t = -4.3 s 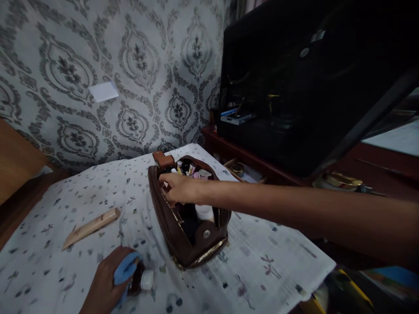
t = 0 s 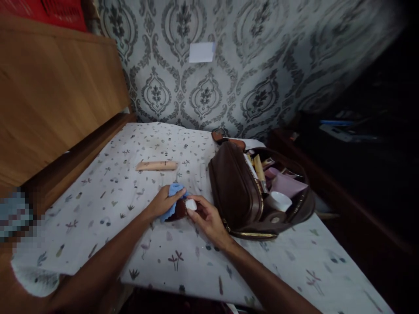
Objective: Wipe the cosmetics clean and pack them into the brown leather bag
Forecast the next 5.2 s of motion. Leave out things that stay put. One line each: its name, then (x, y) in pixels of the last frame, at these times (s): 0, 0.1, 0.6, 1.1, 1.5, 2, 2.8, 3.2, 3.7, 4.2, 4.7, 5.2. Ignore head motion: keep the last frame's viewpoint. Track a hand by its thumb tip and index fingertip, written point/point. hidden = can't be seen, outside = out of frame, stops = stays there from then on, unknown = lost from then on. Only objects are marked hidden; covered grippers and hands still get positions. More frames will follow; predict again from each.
blue cleaning cloth: (173, 195) (174, 193) (179, 193) (179, 200) (172, 203) (172, 201) (172, 201) (174, 201) (224, 198) (254, 218) (263, 215) (260, 203)
dark red bottle with white cap: (181, 209) (182, 208) (188, 206) (189, 203) (186, 201) (186, 196) (184, 198) (186, 197) (245, 204) (292, 221) (312, 219) (350, 220)
left hand: (186, 188)/(176, 198) (186, 187)/(176, 197) (189, 195)/(185, 179) (190, 199)/(183, 199) (183, 188)/(181, 191) (186, 186)/(178, 184) (184, 185)/(179, 185) (185, 183)/(181, 183) (238, 186)/(230, 188) (264, 195)/(258, 197) (277, 199)/(270, 195) (273, 197)/(280, 189)
right hand: (188, 209)/(186, 198) (189, 208)/(188, 197) (192, 205)/(191, 197) (195, 204)/(194, 199) (199, 213)/(195, 202) (200, 207)/(203, 193) (193, 212)/(193, 204) (195, 212)/(197, 197) (285, 239)/(276, 212) (340, 251)/(348, 230) (357, 246)/(375, 229) (394, 238)/(397, 224)

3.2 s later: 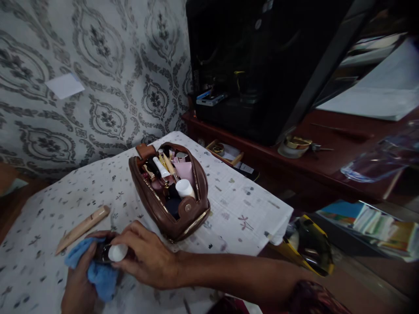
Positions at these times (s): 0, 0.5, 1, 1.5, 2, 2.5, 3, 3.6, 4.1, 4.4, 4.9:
blue cleaning cloth: (96, 269) (70, 268) (121, 256) (123, 248) (126, 230) (148, 232) stops
dark red bottle with white cap: (106, 253) (108, 248) (156, 227) (166, 213) (175, 200) (175, 167) (160, 171) (151, 176) (152, 180) (152, 182) (153, 184)
left hand: (98, 238)/(103, 236) (88, 237)/(97, 236) (122, 222)/(129, 221) (132, 219)/(136, 212) (142, 211)/(145, 197) (152, 220)/(159, 201) (150, 219)/(158, 201) (153, 218)/(159, 201) stops
right hand: (108, 271)/(106, 250) (111, 283)/(119, 244) (178, 235)/(174, 213) (191, 216)/(185, 199) (200, 195)/(197, 183) (183, 157)/(181, 155) (169, 170)/(159, 169) (152, 176)/(154, 177) (156, 180)/(151, 181) stops

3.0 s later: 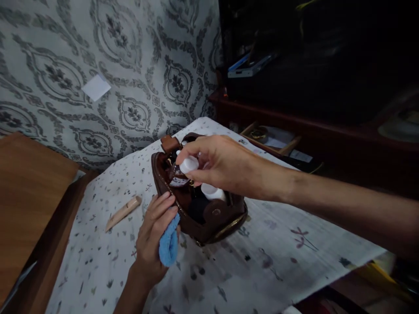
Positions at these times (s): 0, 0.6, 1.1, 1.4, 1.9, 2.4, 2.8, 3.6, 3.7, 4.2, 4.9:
dark red bottle with white cap: (181, 173) (174, 175) (175, 179) (176, 181) (177, 183) (179, 184) (180, 186) (180, 186) (180, 186) (180, 186) hidden
right hand: (192, 171)/(180, 170) (175, 176)/(177, 175) (180, 179)/(174, 179) (183, 178)/(178, 180) (182, 178)/(176, 178) (181, 180)/(177, 181) (179, 165)/(185, 170) (191, 165)/(188, 159) (191, 166)/(184, 159) (189, 165)/(183, 163) (173, 167)/(174, 165)

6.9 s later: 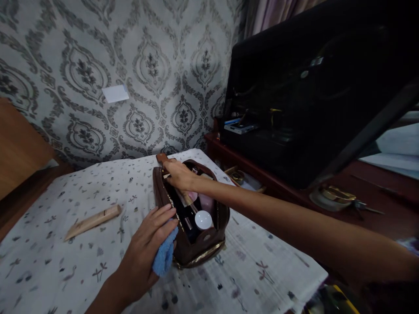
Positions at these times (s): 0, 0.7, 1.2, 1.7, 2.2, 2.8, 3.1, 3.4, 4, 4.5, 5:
blue cleaning cloth: (164, 253) (164, 253) (164, 252) (163, 254) (95, 218) (100, 234) (120, 257) (122, 254) (93, 261) (80, 263) (117, 259)
beige cosmetic tube: (94, 222) (94, 222) (94, 222) (94, 222) (94, 221) (117, 223) (126, 243) (122, 243) (115, 243) (111, 247) (114, 251)
left hand: (165, 242)/(179, 222) (166, 241)/(180, 223) (168, 241)/(180, 223) (168, 242)/(180, 226) (99, 219)/(103, 208) (110, 235)/(108, 230) (125, 257)/(128, 238) (125, 254)/(125, 246) (104, 255)/(96, 254) (87, 245)/(89, 254) (118, 260)/(117, 246)
right hand: (169, 179)/(164, 173) (179, 183)/(173, 177) (171, 190)/(172, 189) unknown

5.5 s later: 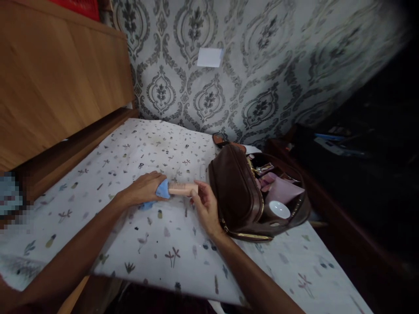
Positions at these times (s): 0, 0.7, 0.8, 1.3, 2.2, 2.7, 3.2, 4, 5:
blue cleaning cloth: (160, 191) (175, 193) (178, 197) (160, 193) (159, 194) (156, 189) (156, 189) (159, 194) (159, 193)
left hand: (168, 197)/(162, 188) (181, 196)/(181, 181) (179, 201)/(180, 189) (166, 192)/(161, 187) (165, 189)/(160, 187) (162, 187)/(158, 183) (163, 187)/(159, 184) (164, 189)/(159, 187) (164, 189)/(160, 188)
right hand: (193, 190)/(194, 182) (187, 195)/(188, 187) (186, 196)/(187, 188) (192, 189)/(194, 184) (193, 192)/(195, 177) (192, 190)/(199, 180) (190, 191)/(198, 180) (193, 189)/(194, 188) (198, 186)/(195, 195)

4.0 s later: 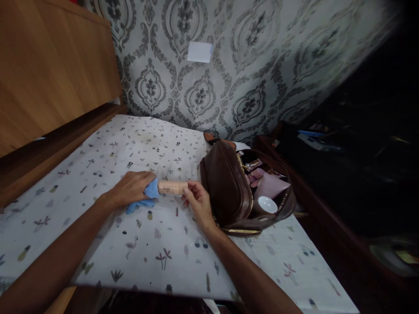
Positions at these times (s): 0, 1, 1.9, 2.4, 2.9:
beige cosmetic tube: (164, 188) (165, 189) (167, 192) (167, 191) (173, 194)
left hand: (154, 189)/(149, 187) (154, 189)/(149, 187) (151, 189)/(150, 189) (153, 189)/(157, 186) (154, 189)/(157, 184)
right hand: (184, 187)/(185, 187) (188, 185)/(186, 193) (185, 185)/(186, 195) (182, 193)/(184, 192) (193, 207)/(192, 193)

